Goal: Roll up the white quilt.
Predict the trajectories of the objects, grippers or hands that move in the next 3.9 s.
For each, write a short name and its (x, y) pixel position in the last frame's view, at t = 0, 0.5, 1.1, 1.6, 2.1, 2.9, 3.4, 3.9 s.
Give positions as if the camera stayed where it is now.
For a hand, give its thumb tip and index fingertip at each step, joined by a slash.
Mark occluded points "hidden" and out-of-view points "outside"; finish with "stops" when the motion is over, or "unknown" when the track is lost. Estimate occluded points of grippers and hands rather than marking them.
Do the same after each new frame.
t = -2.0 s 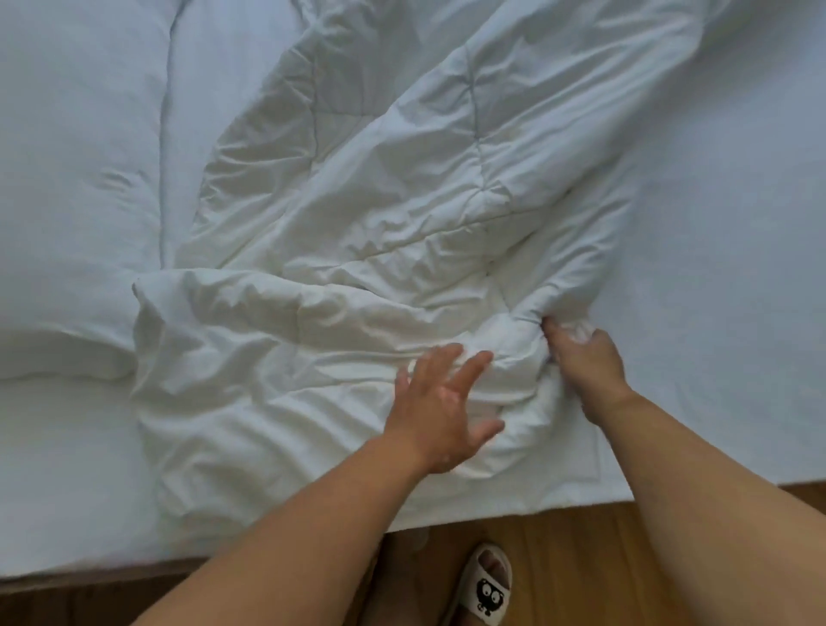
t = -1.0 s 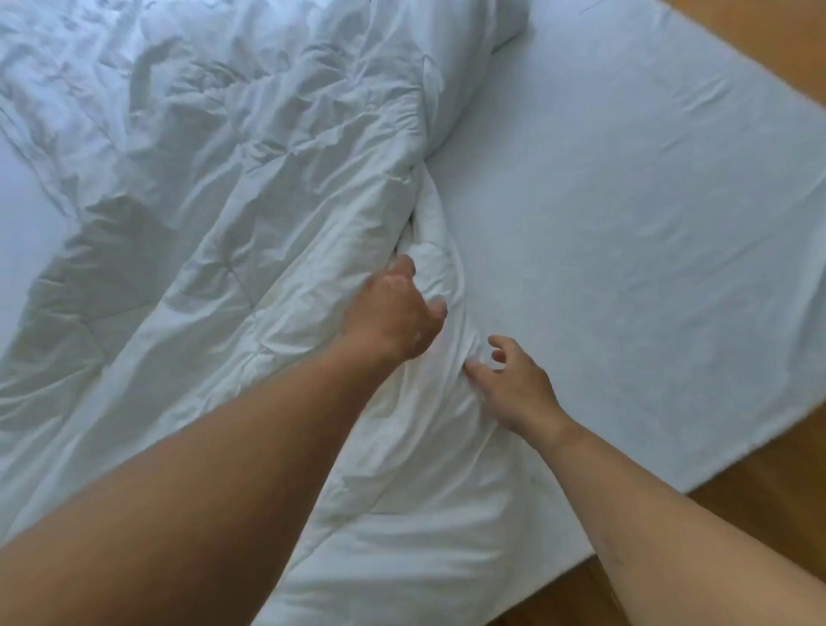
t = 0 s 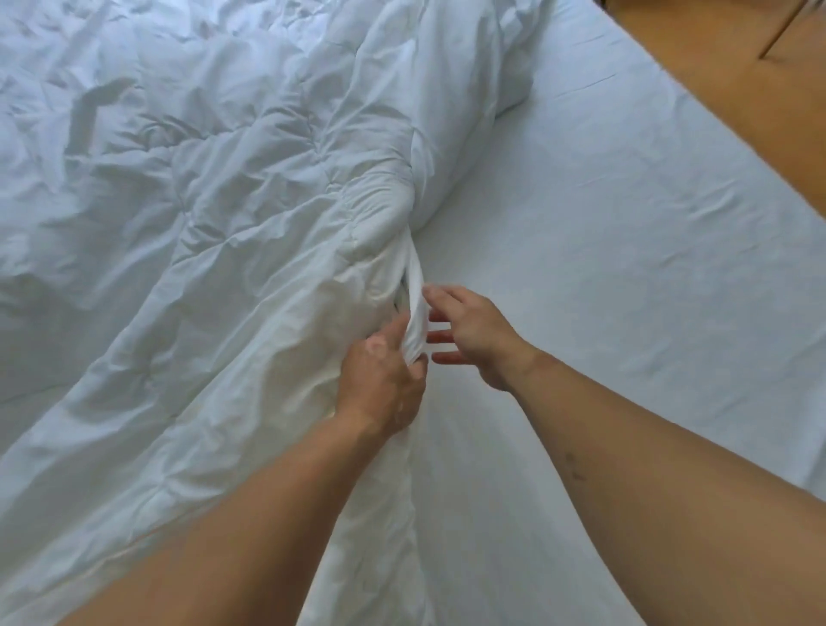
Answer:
white quilt: (232, 219) (296, 239) (318, 187) (314, 170) (278, 179) (491, 126) (511, 182) (661, 262)
left hand: (418, 346)/(417, 309) (564, 391)/(565, 336) (450, 269)/(379, 232) (280, 236)/(269, 171) (336, 273)/(327, 202) (617, 278)/(609, 263) (587, 397)/(590, 331) (816, 524)/(782, 465)
right hand: (421, 284)/(420, 298) (529, 254)/(544, 262) (388, 384)/(384, 328) (443, 266)/(440, 220) (454, 276)/(464, 265) (716, 276)/(687, 236) (780, 267)/(755, 262) outside

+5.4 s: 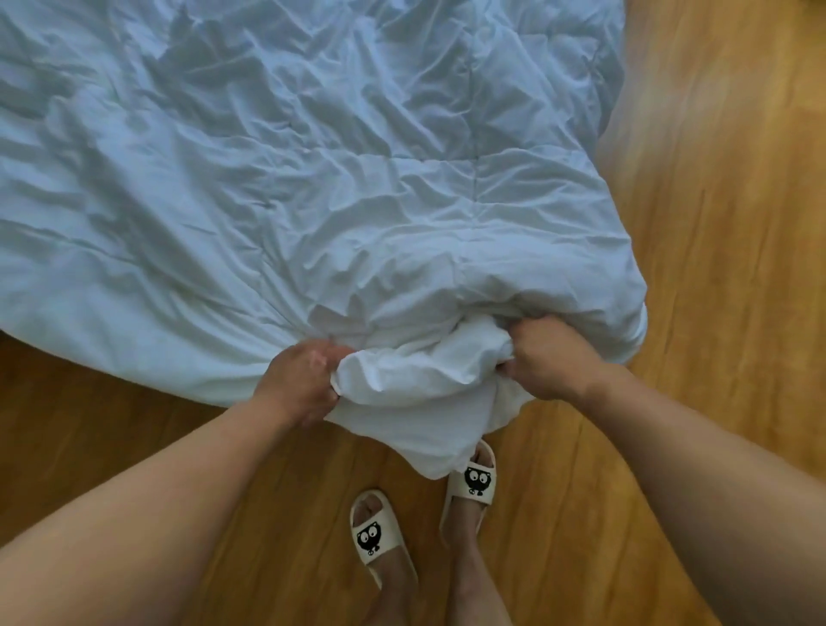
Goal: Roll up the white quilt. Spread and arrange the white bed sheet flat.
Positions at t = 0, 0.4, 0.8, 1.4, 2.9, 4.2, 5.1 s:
white quilt: (323, 142) (269, 155) (188, 175) (345, 63) (345, 63) outside outside
left hand: (335, 374)/(357, 357) (333, 438)/(346, 420) (259, 458)/(261, 400) outside outside outside outside
right hand: (493, 359)/(504, 353) (481, 557)/(514, 547) (358, 402)/(372, 348) (72, 470)/(170, 437) outside outside outside

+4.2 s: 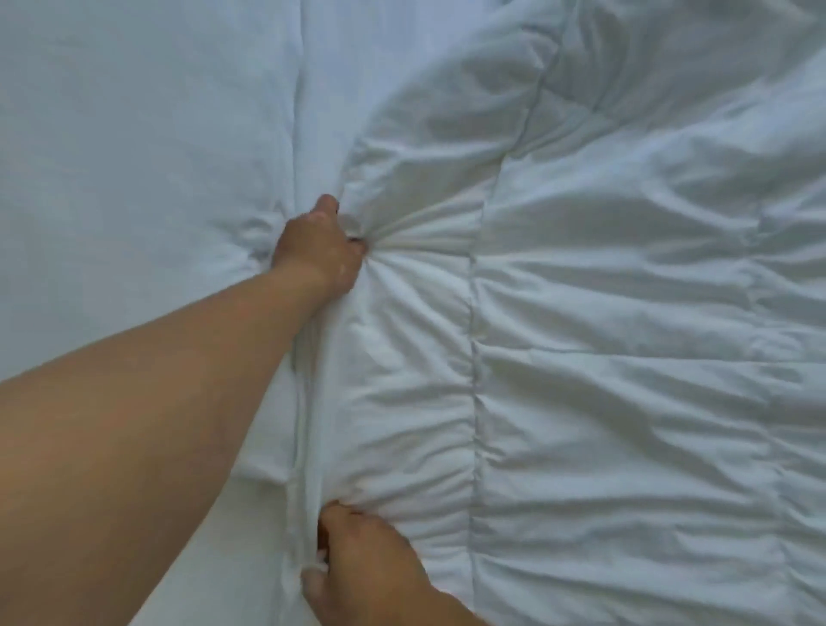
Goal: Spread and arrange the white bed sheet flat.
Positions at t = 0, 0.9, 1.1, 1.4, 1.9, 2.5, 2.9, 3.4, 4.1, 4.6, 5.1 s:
white quilt: (607, 297) (746, 19) outside outside outside (639, 3) (672, 177) (658, 372) (703, 484) (716, 494) (548, 174)
left hand: (360, 239)/(334, 220) outside outside outside outside (323, 73)/(281, 74) (418, 371)/(352, 362) (391, 605)/(346, 568) outside outside/(395, 619) outside
right hand: (315, 562)/(322, 529) (550, 103)/(603, 59) (556, 92)/(602, 59) (491, 30)/outside (483, 58)/(514, 8) (457, 159)/(476, 95) (466, 443)/(497, 362) (495, 588)/(509, 488) (591, 619)/(629, 527) outside/(609, 581) outside

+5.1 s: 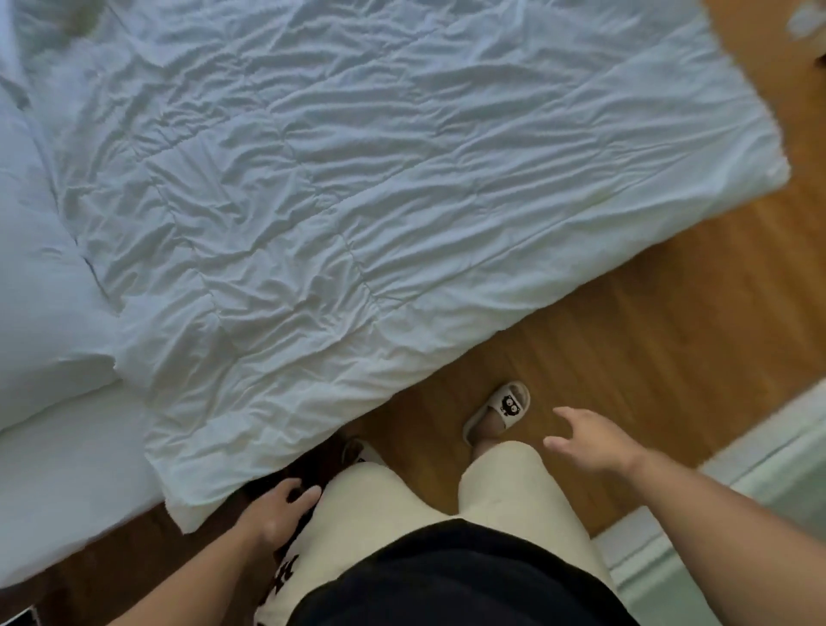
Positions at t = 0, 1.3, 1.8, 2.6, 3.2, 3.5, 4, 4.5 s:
white quilt: (374, 168) (374, 168) (374, 168) (715, 76) outside outside outside outside
left hand: (317, 490)/(297, 487) (766, 116)/(732, 127) outside (757, 122)/(741, 122) outside outside outside outside
right hand: (544, 438)/(557, 406) outside outside (726, 172)/(711, 198) outside outside outside outside

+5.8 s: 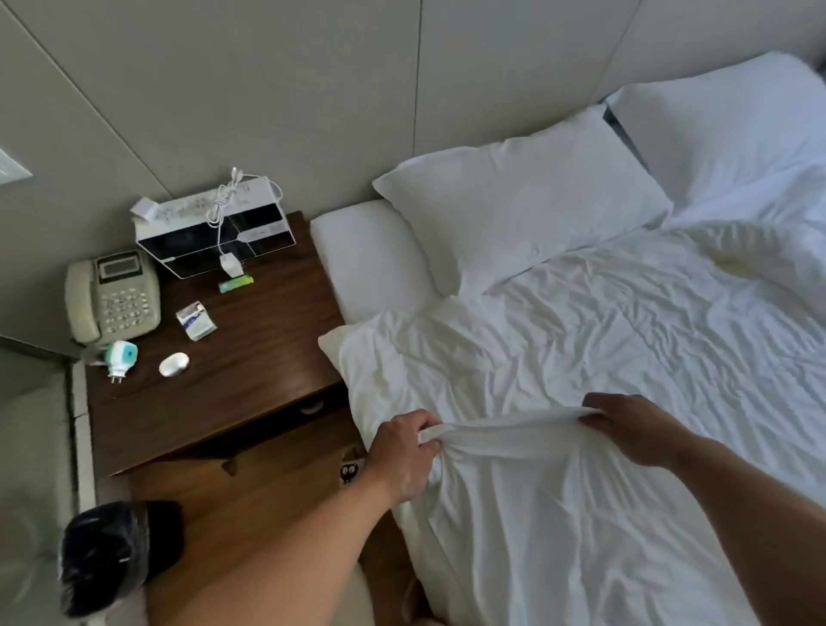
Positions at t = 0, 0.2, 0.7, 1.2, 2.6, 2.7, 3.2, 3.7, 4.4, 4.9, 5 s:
white quilt: (619, 374) (583, 381) (478, 381) (514, 389) (640, 528) (673, 577) outside (679, 594) (627, 438) stops
left hand: (438, 438)/(446, 435) (398, 352)/(405, 350) (339, 322)/(341, 323) (345, 322)/(342, 323) outside outside outside outside outside outside outside
right hand: (586, 414)/(592, 428) (535, 328)/(539, 337) (424, 304)/(434, 307) (521, 301)/(525, 305) outside outside outside outside outside outside outside

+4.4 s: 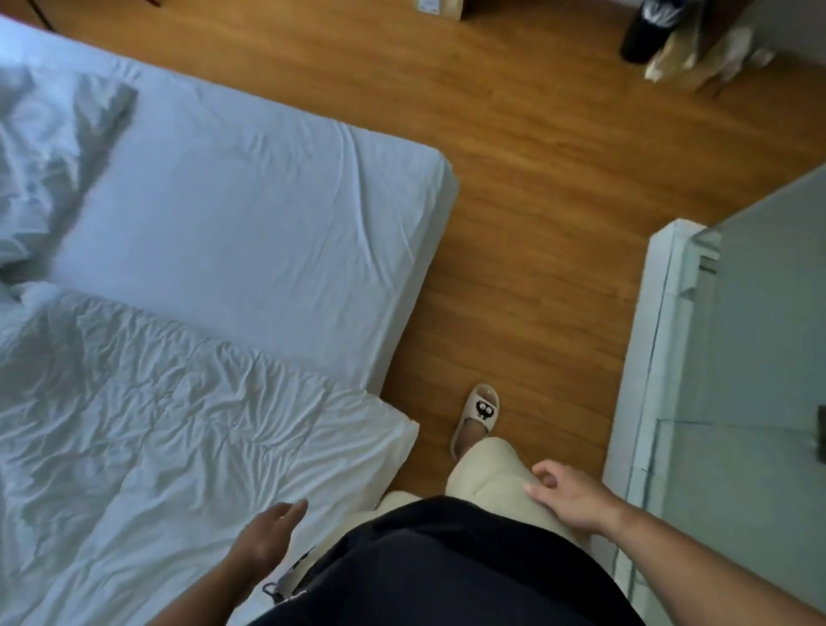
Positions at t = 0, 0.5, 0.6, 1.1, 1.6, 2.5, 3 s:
left hand: (305, 503)/(302, 523) (479, 263)/(470, 281) (484, 231)/(475, 249) (485, 37)/(476, 55) outside outside outside
right hand: (523, 485)/(532, 475) (647, 281)/(647, 288) (656, 240)/(656, 250) (653, 50)/(653, 63) outside outside outside

